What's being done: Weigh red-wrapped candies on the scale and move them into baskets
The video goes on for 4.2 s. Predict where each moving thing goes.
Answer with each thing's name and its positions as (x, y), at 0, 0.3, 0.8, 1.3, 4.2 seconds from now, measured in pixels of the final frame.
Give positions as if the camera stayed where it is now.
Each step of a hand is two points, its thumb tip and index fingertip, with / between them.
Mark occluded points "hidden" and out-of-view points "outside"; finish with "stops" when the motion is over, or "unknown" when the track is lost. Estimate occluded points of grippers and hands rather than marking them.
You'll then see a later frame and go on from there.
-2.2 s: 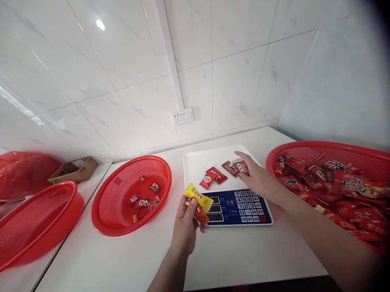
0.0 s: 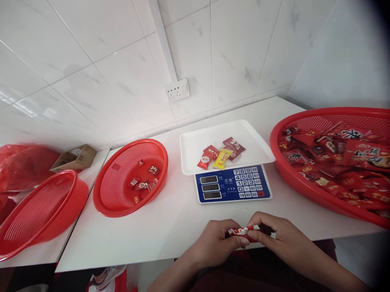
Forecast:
red and white candy packet: (243, 232) (244, 207) (217, 155) stops
red plastic basket: (38, 213) (38, 213) (38, 213) (38, 213) (145, 176)
left hand: (249, 239)/(249, 241) (241, 209)/(247, 203) (217, 164)/(213, 150) (209, 218)/(214, 219) (153, 155)/(148, 147)
right hand: (245, 228)/(250, 237) (253, 210)/(246, 206) (269, 217)/(258, 209) (250, 215)/(246, 213) (258, 221)/(251, 214)

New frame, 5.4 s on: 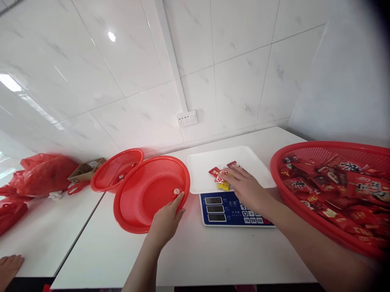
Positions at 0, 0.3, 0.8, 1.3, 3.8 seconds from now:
yellow wrapped candy: (224, 186) (219, 181) (142, 222) stops
flat red candy packet: (214, 171) (214, 171) (176, 180) (137, 190) (137, 190)
red and white candy packet: (222, 176) (197, 185) (141, 206) stops
red plastic basket: (152, 194) (143, 198) (141, 203) (139, 202) (134, 199)
left hand: (183, 207)/(183, 192) (177, 212)/(179, 197) (181, 215)/(182, 199) (181, 212)/(182, 197) (206, 210)/(205, 197)
right hand: (237, 185)/(219, 176) (231, 178)/(216, 174) (198, 179)/(194, 168) (180, 178)/(177, 162) (377, 158)/(377, 160)

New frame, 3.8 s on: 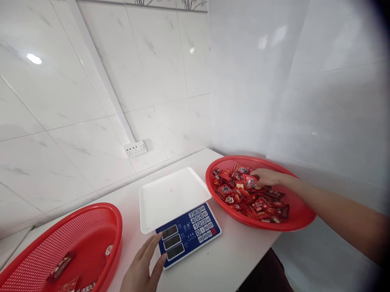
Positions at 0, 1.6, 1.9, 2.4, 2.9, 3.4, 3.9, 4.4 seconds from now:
red printed snack packet: hidden (237, 182) (220, 198) (188, 223) (188, 223) (163, 203) (161, 201) (161, 201)
plain red snack packet: hidden hidden (208, 201) (202, 219) (195, 241) (204, 228) (188, 237) (237, 189)
left hand: (161, 251)/(160, 235) (169, 255)/(171, 238) (199, 243)/(185, 215) (180, 231)/(177, 219) (177, 229)/(177, 220) (159, 213)/(154, 201) (188, 248)/(186, 239) (193, 253)/(193, 246)
right hand: (249, 166)/(250, 166) (235, 184)/(232, 177) (213, 196)/(214, 186) (193, 228)/(188, 222) (193, 227)/(188, 228) (201, 223)/(198, 216) (191, 241)/(186, 220) (236, 191)/(233, 183)

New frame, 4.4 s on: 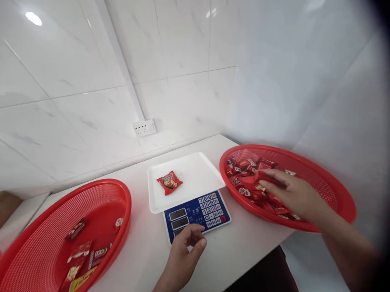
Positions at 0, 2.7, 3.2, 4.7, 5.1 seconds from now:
red packet with yellow lettering: hidden hidden (214, 222) (187, 189) (187, 189)
small red candy: hidden hidden (208, 199) (208, 223) (177, 200)
dark red packet with white emblem: hidden hidden (219, 198) (222, 226) (224, 218)
small red candy: hidden hidden (230, 235) (238, 263) (241, 257)
left hand: (204, 237)/(203, 230) (215, 251)/(214, 242) (212, 230)/(206, 219) (215, 232)/(214, 218) (184, 202)/(181, 193)

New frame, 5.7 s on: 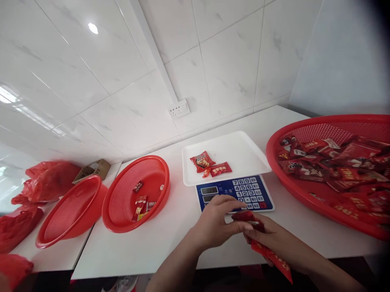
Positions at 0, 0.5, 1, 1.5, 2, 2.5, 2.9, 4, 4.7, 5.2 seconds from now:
dark red packet with white emblem: (245, 217) (242, 232) (235, 191) (222, 165) stops
small red candy: hidden hidden hidden (232, 174) (229, 226) (225, 229) (223, 224) (232, 215) (217, 177) (209, 175)
small red candy: (282, 267) (289, 281) (263, 221) (261, 240) (259, 260) (254, 258) (253, 254) (233, 231) (212, 231) (209, 232)
left hand: (248, 222)/(246, 204) (247, 239)/(246, 233) (215, 213)/(216, 209) (204, 211)/(207, 209) (230, 230)/(231, 222) (223, 224)/(222, 229) (221, 223)/(219, 227) (241, 241)/(240, 240) (222, 228)/(224, 220) (220, 231)/(223, 226)
right hand: (239, 220)/(233, 219) (244, 240)/(237, 237) (238, 192)/(240, 192) (221, 173)/(220, 170) (226, 229)/(221, 212) (224, 228)/(225, 232) (225, 225)/(223, 224) (228, 202)/(226, 198) (220, 179)/(219, 177) (221, 192)/(217, 186)

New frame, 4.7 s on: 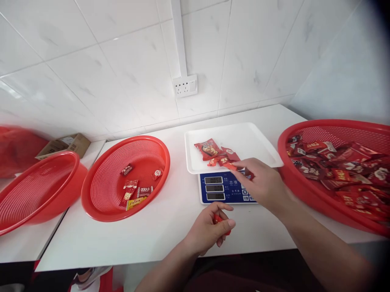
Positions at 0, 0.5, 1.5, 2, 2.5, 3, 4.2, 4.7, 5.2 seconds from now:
small red candy: (230, 166) (219, 162) stops
small red candy: (221, 222) (217, 223) (233, 240) (229, 238) (223, 211) (221, 187) (218, 165) stops
small red candy: hidden (249, 185) (245, 225) (245, 226) (256, 208) (265, 215) (264, 221) (246, 225) (247, 220)
left hand: (237, 220)/(231, 210) (233, 223)/(230, 217) (236, 215)/(241, 233) (236, 216)/(232, 233) (229, 209)/(225, 205) (229, 190)/(223, 185) (221, 167)/(224, 160) (243, 233)/(245, 230) (217, 192)/(220, 188)
right hand: (235, 169)/(232, 167) (234, 182)/(227, 175) (243, 231)/(230, 217) (243, 232)/(233, 223) (260, 208)/(250, 205) (270, 209)/(259, 213) (256, 220)/(247, 218) (239, 225)/(234, 228) (240, 220)/(236, 221)

